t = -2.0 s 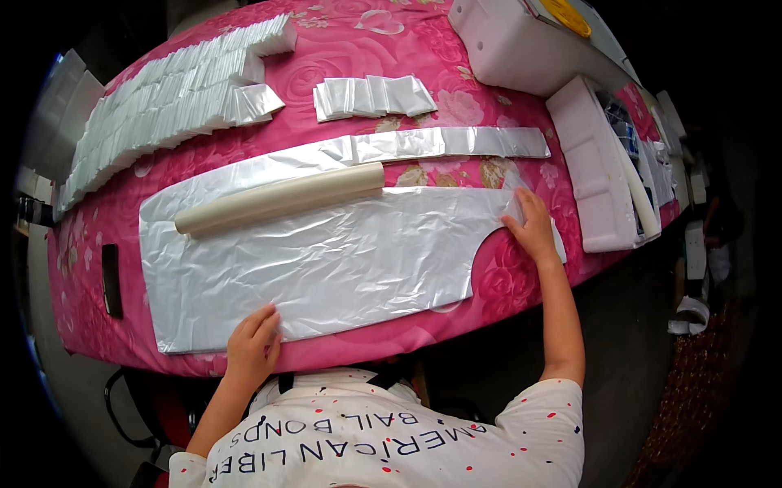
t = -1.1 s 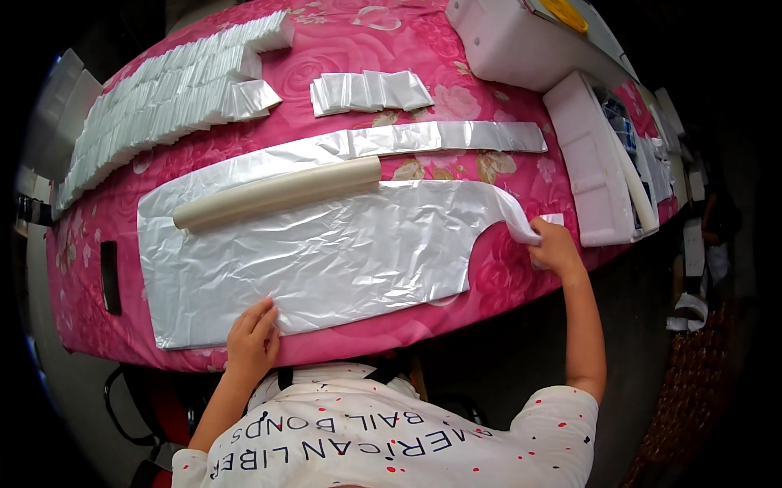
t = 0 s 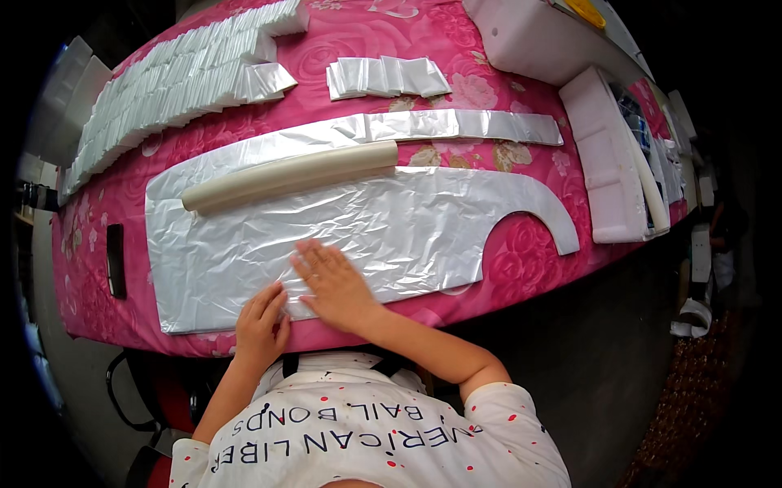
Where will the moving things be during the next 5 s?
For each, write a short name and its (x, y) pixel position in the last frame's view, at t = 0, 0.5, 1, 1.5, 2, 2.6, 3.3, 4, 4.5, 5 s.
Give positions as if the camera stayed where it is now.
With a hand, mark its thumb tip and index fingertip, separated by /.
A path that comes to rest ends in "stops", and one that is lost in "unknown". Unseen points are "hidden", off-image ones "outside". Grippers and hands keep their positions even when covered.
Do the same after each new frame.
cream plastic tube: (291, 173) (291, 173) (287, 174) (366, 222) (362, 224) (366, 239) (373, 243) (367, 243) stops
thin white plastic apron: (345, 234) (345, 234) (345, 234) (321, 220) (313, 223) (297, 231) (284, 235) (279, 227) (260, 231) (249, 239)
left hand: (283, 318)/(284, 294) (287, 318)/(285, 295) (291, 189)/(295, 157) (368, 238)/(390, 230) (334, 263)/(341, 262) (205, 246)/(211, 253) (350, 247)/(346, 208) (350, 249)/(346, 208) (350, 251)/(345, 209) (330, 233)/(320, 191)
right hand: (304, 297)/(297, 257) (514, 207)/(527, 181) (554, 222)/(561, 208) (548, 223)/(554, 223) (333, 323)/(331, 297) (373, 336)/(395, 336) (381, 343)/(403, 342) (457, 114)/(440, 106) (217, 189)/(225, 189) (258, 265)/(243, 225)

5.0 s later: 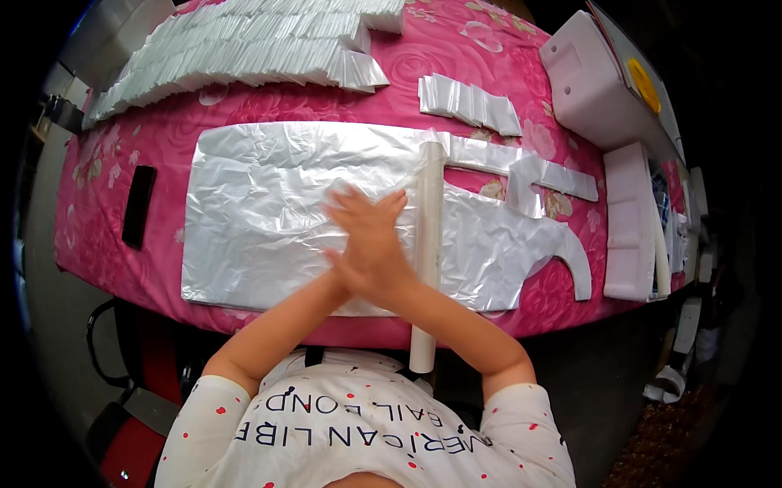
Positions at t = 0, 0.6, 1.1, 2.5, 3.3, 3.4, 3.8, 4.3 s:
cream plastic tube: (428, 254) (403, 250) (270, 237) (282, 257) (299, 270) (297, 277) (288, 294) (286, 299)
thin white plastic apron: (312, 220) (350, 228) (274, 226) (294, 226) (314, 233) (313, 242) (304, 258) (304, 263)
left hand: (398, 237)/(400, 194) (364, 147)/(374, 139) (180, 293)/(189, 278) (254, 365)/(293, 347) (279, 303)/(294, 309) (276, 313)/(291, 324) (275, 340)/(288, 340) (264, 340)/(286, 339)
right hand: (329, 250)/(328, 207) (383, 277)/(379, 230) (288, 244)/(274, 211) (273, 205)/(285, 175) (282, 243)/(297, 227) (303, 222)/(319, 208) (358, 175)/(356, 173) (344, 198)/(348, 203)

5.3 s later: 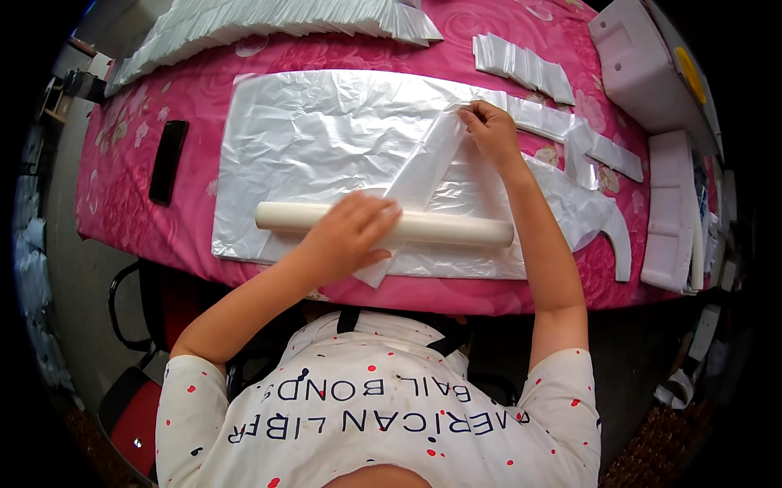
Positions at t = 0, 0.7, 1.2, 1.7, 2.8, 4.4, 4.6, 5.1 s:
cream plastic tube: (385, 224) (377, 227) (533, 150) (397, 231) (406, 120) stops
thin white plastic apron: (413, 189) (408, 180) (408, 183) (405, 196) (401, 230) (411, 186) (413, 196) (409, 203)
left hand: (388, 248)/(399, 214) (399, 319)/(408, 258) (395, 322)/(415, 260) (392, 302)/(418, 275) (377, 293)/(397, 273) (389, 213)/(403, 186) (389, 229)/(407, 205) (391, 228)/(389, 194)
right hand: (462, 112)/(461, 114) (426, 206)/(433, 163) (542, 193)/(556, 174) (439, 244)/(426, 213) (417, 262)/(400, 242) (433, 200)/(410, 182) (435, 212)/(413, 198) (424, 211)/(422, 209)

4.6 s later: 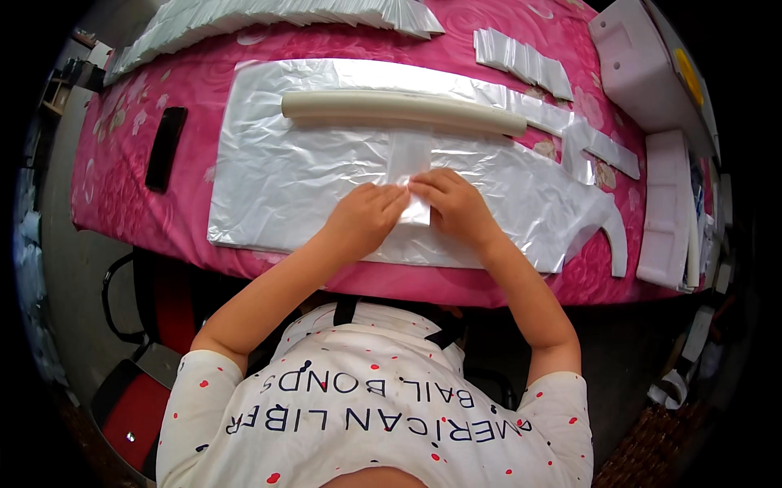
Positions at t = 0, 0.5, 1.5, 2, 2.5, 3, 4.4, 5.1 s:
thin white plastic apron: (412, 185) (408, 192) (416, 199) (368, 287) (471, 156) (554, 81) (568, 93) (568, 93)
left hand: (387, 218)/(405, 193) (389, 217)/(388, 183) (428, 225)/(410, 153) (359, 296)/(376, 259) (374, 287)/(382, 235) (365, 277)/(369, 227) (377, 267)/(387, 223) (384, 225)/(398, 181)
right hand: (433, 202)/(412, 187) (423, 200)/(420, 198) (431, 201)/(443, 196) (411, 277)/(410, 249) (490, 172)/(498, 160) (551, 98)/(557, 86) (554, 195)/(567, 175) (573, 249)/(588, 230)

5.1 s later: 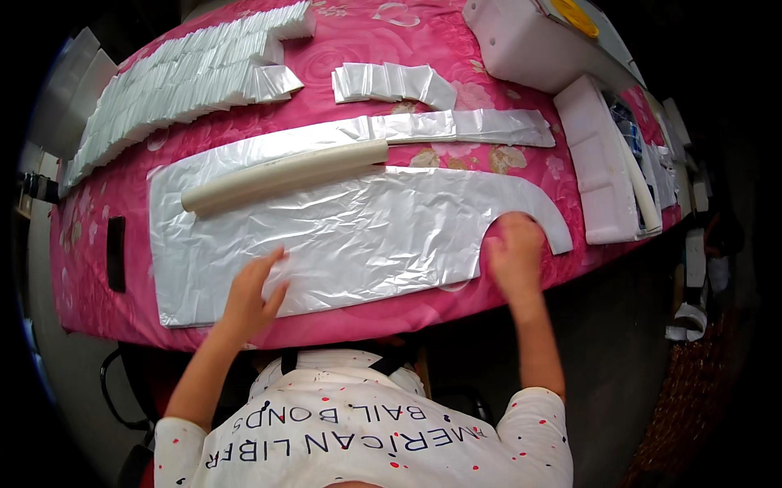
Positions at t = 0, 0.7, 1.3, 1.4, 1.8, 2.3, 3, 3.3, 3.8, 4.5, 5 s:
cream plastic tube: (285, 172) (325, 222) (371, 238) (371, 238) (369, 238) (369, 238) (369, 238) (369, 238) (365, 240) (364, 243) (356, 242)
thin white plastic apron: (332, 229) (332, 229) (321, 222) (321, 222) (322, 220) (314, 225) (311, 229) (311, 227) (293, 230) (280, 233) (271, 230)
left hand: (285, 282)/(281, 242) (338, 242)/(355, 227) (377, 285)/(391, 275) (384, 292)/(398, 274) (329, 261)/(334, 261) (314, 287)/(316, 283) (297, 283)/(299, 278) (277, 260)/(279, 255) (195, 256)/(198, 253) (340, 251)/(340, 216) (347, 255)/(341, 214)
right hand: (493, 245)/(503, 220) (529, 212)/(532, 201) (546, 225)/(549, 223) (512, 233)/(517, 230) (357, 325)/(356, 306) (320, 295)/(348, 237) (413, 242)/(415, 241) (576, 189)/(581, 184) (366, 331)/(389, 324) (370, 335)/(398, 329) (354, 241)/(380, 249)

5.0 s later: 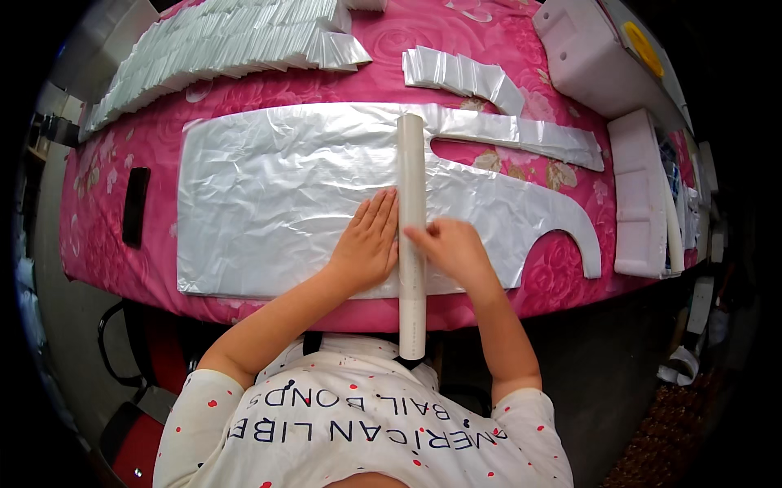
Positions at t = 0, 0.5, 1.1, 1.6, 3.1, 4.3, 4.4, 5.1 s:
cream plastic tube: (412, 234) (412, 234) (412, 234) (412, 234) (237, 237) (253, 239) (264, 242) (286, 247)
thin white plastic apron: (320, 205) (320, 205) (312, 205) (315, 198) (275, 213) (306, 192) (313, 191) (324, 200)
left hand: (395, 244)/(395, 200) (393, 243)/(396, 200) (397, 242)/(397, 201) (402, 242)/(403, 202) (183, 306)/(200, 288) (225, 311)/(263, 294) (236, 306)/(264, 284) (267, 289)/(287, 289)
right hand: (407, 232)/(428, 242) (481, 107)/(472, 102) (359, 95)/(346, 77) (216, 253)/(213, 204) (263, 265)/(243, 227) (239, 199)/(261, 173) (251, 202)/(274, 181) (267, 225)/(287, 201)

